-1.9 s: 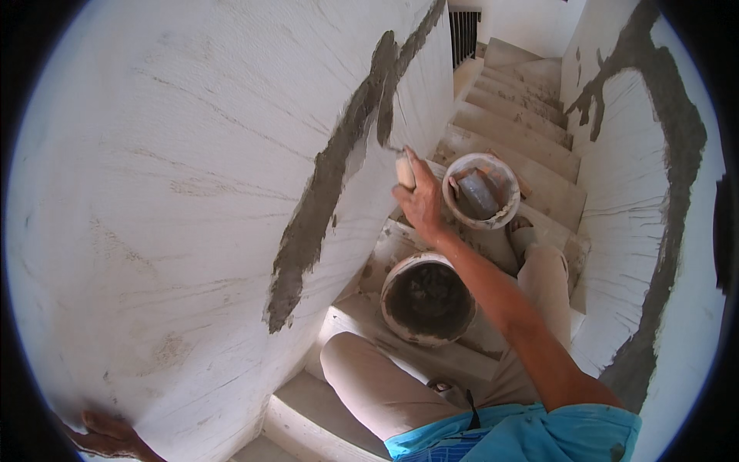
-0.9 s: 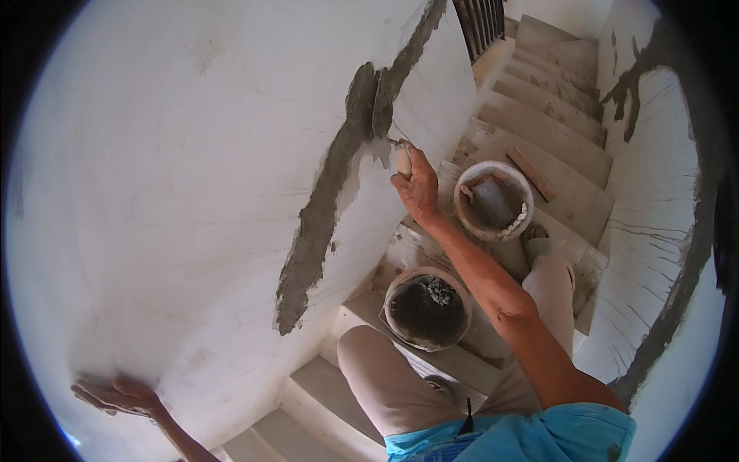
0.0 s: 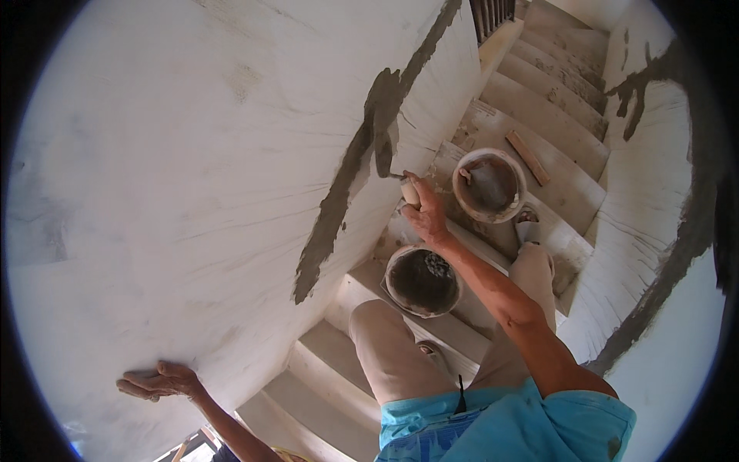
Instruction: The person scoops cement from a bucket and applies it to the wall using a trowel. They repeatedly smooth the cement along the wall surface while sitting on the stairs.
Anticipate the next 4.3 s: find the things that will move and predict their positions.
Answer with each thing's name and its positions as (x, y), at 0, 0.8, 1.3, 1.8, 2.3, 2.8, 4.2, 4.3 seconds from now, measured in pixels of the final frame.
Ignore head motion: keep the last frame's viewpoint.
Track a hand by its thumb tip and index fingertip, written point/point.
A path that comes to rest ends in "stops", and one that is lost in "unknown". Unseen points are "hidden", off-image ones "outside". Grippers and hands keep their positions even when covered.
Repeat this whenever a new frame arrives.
metal trowel with wooden handle: (386, 159) (478, 196) (523, 177) (470, 191) (405, 171) (389, 158) (392, 165) (398, 159)
left hand: (158, 365)/(124, 374) (159, 369)/(128, 373) (80, 395)/(61, 391) (62, 324)/(45, 359) (68, 339)/(51, 362) (54, 335)/(51, 344) unknown
right hand: (408, 201)/(409, 169) (492, 234)/(488, 212) (539, 214)/(535, 187) (477, 224)/(476, 204) (406, 211)/(411, 203) (388, 188)/(394, 184) (396, 194)/(403, 189) (399, 190)/(407, 185)

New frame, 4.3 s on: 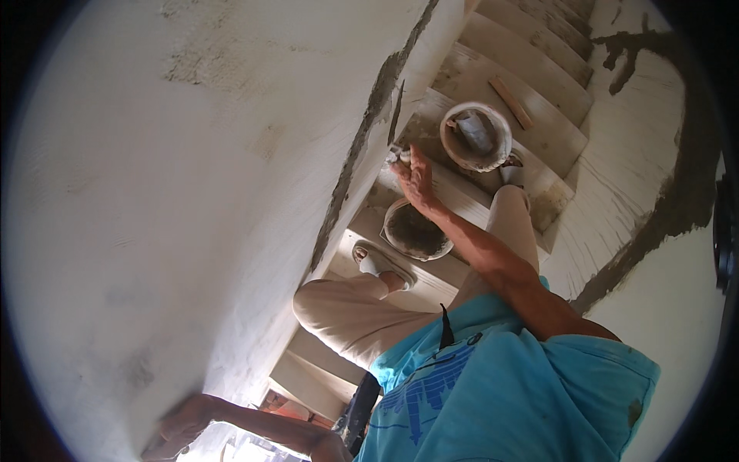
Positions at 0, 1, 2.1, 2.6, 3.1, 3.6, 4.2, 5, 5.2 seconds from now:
metal trowel with wooden handle: (393, 131) (380, 145) (387, 118) (385, 123) (378, 131) (377, 142) (377, 136) (376, 117) (371, 140)
right hand: (397, 161)/(403, 154) (393, 172)/(396, 161) (395, 150)/(401, 146) (394, 153)/(398, 145) (385, 160)/(391, 149) (393, 168)/(397, 155) (389, 166)/(396, 151) (386, 147)/(394, 134) (389, 163)/(394, 148)

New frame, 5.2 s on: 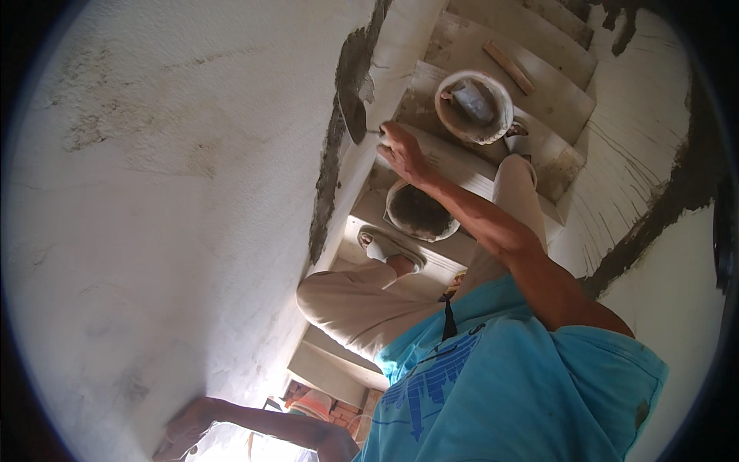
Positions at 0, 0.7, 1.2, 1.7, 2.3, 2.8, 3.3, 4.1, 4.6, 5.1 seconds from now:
metal trowel with wooden handle: (357, 124) (362, 120) (364, 109) (370, 100) (364, 130) (367, 155) (395, 199) (416, 186) (417, 193) (446, 177)
left hand: (162, 434)/(155, 451) (166, 432)/(155, 438) (170, 428)/(159, 431) (176, 424)/(165, 429) (179, 423)/(166, 431) (186, 426)/(171, 438) (176, 451)/outside (171, 453)/outside (173, 454)/outside (170, 441)/(158, 461)
right hand: (380, 145)/(382, 129) (385, 137)/(387, 120) (392, 128)/(391, 112) (392, 123)/(393, 106) (384, 154)/(384, 133) (389, 177)/(386, 156) (428, 191)/(420, 175) (445, 162)/(441, 159) (443, 166)/(437, 163) (473, 161)/(464, 159)

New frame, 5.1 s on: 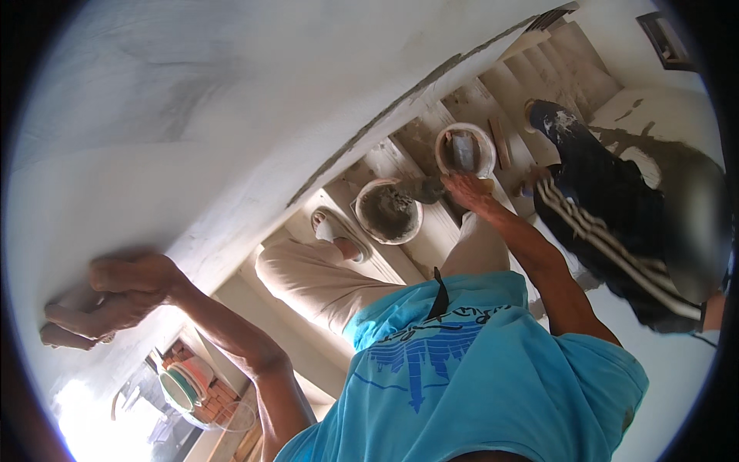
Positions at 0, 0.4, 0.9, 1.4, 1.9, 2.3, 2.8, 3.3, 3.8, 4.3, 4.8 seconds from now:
metal trowel with wooden handle: (427, 188) (428, 199) (409, 231) (397, 232) (387, 226) (380, 223) (377, 223) (373, 217) (393, 209) stops
left hand: (84, 272)/(50, 293) (92, 245)/(57, 267) (83, 239)/(54, 267) (299, 229)/(282, 210) (390, 227)/(393, 211) (371, 212)/(372, 194) (363, 216)/(367, 197) (371, 207)/(376, 192) (354, 195)/(355, 183) (344, 205)/(343, 194) (316, 192)/(313, 184)
right hand: (454, 185)/(447, 181) (450, 209)/(450, 206) (431, 245)/(430, 235) (419, 249)/(418, 242) (410, 239)/(410, 236) (400, 241)/(401, 233) (393, 242)/(396, 234) (388, 235)/(391, 229) (412, 228)/(412, 219) (409, 224)/(411, 221) (402, 221)/(404, 216)

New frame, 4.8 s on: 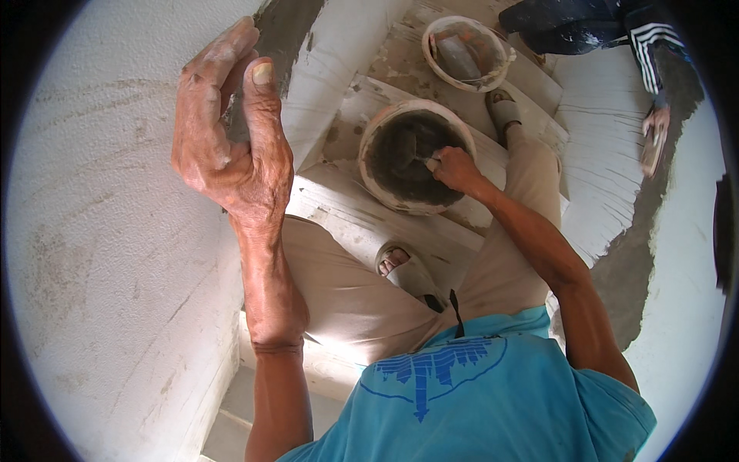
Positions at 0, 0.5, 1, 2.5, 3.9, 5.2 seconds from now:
metal trowel with wooden handle: (416, 152) (413, 157) (413, 163) (425, 46) outside outside
left hand: (269, 54)/(253, 33) (247, 66)/(222, 39) (241, 69)/(210, 41) (403, 184)/(405, 151) (398, 173)/(393, 147) (402, 174)/(395, 146)
right hand: (440, 171)/(438, 165) (455, 177)/(444, 161) (459, 175)/(446, 157) (447, 102)/(433, 83) (397, 5)/outside (385, 16)/(398, 3)

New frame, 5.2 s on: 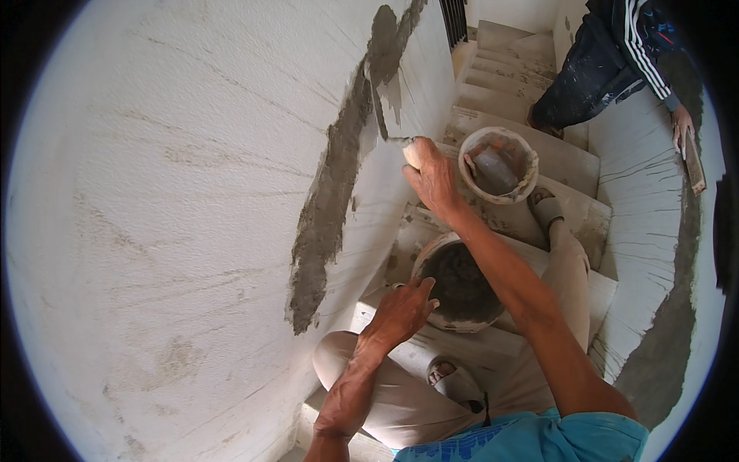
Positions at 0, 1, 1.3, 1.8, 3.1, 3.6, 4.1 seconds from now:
metal trowel with wooden handle: (382, 122) (372, 157) (387, 124) (369, 145) (382, 105) (379, 134) (366, 173)
right hand: (412, 165)/(419, 151) (397, 208)/(405, 186) (405, 174)/(415, 157) (396, 192)/(403, 172) (407, 152)/(417, 136) (405, 179)/(412, 162) (402, 203)/(405, 185)

